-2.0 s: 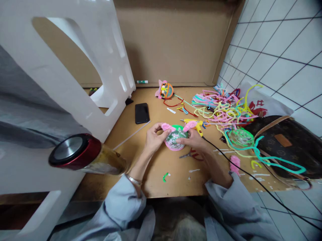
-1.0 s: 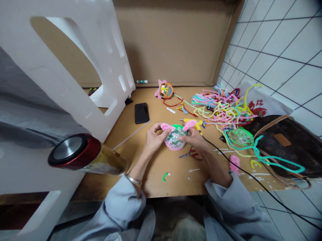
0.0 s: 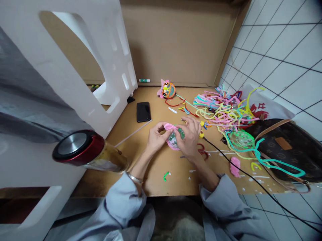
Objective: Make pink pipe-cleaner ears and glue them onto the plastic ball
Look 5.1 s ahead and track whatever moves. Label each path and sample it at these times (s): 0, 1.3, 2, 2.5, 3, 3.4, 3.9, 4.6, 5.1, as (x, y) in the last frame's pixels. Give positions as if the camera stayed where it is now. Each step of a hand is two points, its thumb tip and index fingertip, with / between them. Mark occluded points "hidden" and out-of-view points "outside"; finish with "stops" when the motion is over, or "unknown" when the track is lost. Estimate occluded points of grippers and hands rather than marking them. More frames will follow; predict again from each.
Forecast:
left hand: (175, 130)/(170, 128) (173, 129)/(170, 127) (174, 129)/(170, 128) (173, 129)/(169, 127) (170, 127)/(168, 125) (171, 127)/(168, 126) (172, 128)/(169, 126) (170, 126)/(166, 120) (175, 131)/(164, 115)
right hand: (176, 128)/(174, 128) (176, 138)/(179, 116) (174, 138)/(174, 124) (172, 139)/(171, 130) (172, 139)/(172, 131) (174, 138)/(177, 123) (173, 139)/(176, 122) stops

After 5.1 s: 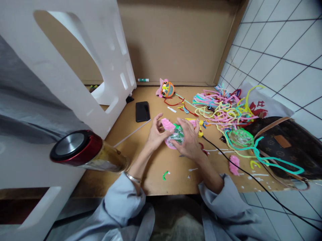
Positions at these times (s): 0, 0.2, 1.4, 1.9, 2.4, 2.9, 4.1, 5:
left hand: (174, 130)/(163, 115) (178, 135)/(165, 116) (177, 136)/(169, 120) (177, 136)/(168, 120) (177, 136)/(167, 118) (168, 128)/(155, 115) (183, 139)/(182, 132) (181, 135)/(164, 119)
right hand: (172, 138)/(175, 119) (172, 138)/(175, 119) (207, 120)/(202, 117) (192, 121)/(193, 122) (182, 130)/(188, 123) (183, 129)/(188, 123) (181, 131)/(185, 133) (181, 131)/(183, 132)

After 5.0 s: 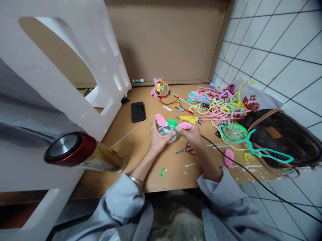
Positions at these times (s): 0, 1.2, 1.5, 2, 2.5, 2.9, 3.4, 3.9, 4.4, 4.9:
left hand: (175, 133)/(159, 118) (174, 130)/(166, 124) (175, 130)/(165, 125) (174, 129)/(166, 124) (170, 127)/(164, 125) (170, 128)/(164, 124) (170, 127)/(165, 124) (170, 127)/(164, 124) (169, 127)/(164, 123) (172, 127)/(166, 124)
right hand: (175, 128)/(178, 129) (174, 127)/(176, 126) (174, 127)/(177, 126) (174, 126)/(177, 125) (175, 125)/(178, 125) (176, 125)/(178, 124) (176, 125)/(178, 124) (176, 126)/(179, 123) (175, 126)/(178, 125) (176, 126)/(178, 126)

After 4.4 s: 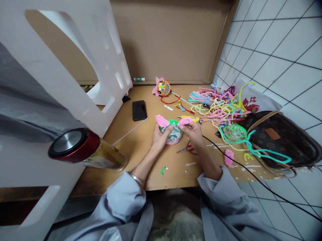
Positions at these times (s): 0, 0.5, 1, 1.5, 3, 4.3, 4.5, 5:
left hand: (171, 126)/(166, 123) (174, 127)/(167, 123) (173, 126)/(166, 123) (169, 125)/(167, 123) (161, 120)/(163, 125) (180, 132)/(158, 111) stops
right hand: (177, 126)/(180, 124) (178, 125)/(180, 126) (185, 122)/(192, 113) (177, 123)/(175, 117) (163, 121)/(163, 127) (182, 123)/(179, 128) (181, 125)/(179, 124) (181, 127)/(179, 129)

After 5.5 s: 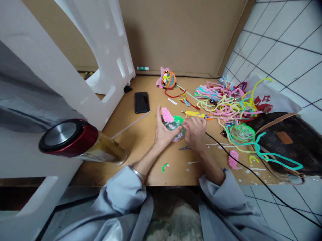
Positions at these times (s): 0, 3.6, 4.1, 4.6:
right hand: (185, 123)/(181, 126) (189, 133)/(192, 138) (185, 131)/(186, 137) (189, 131)/(190, 134)

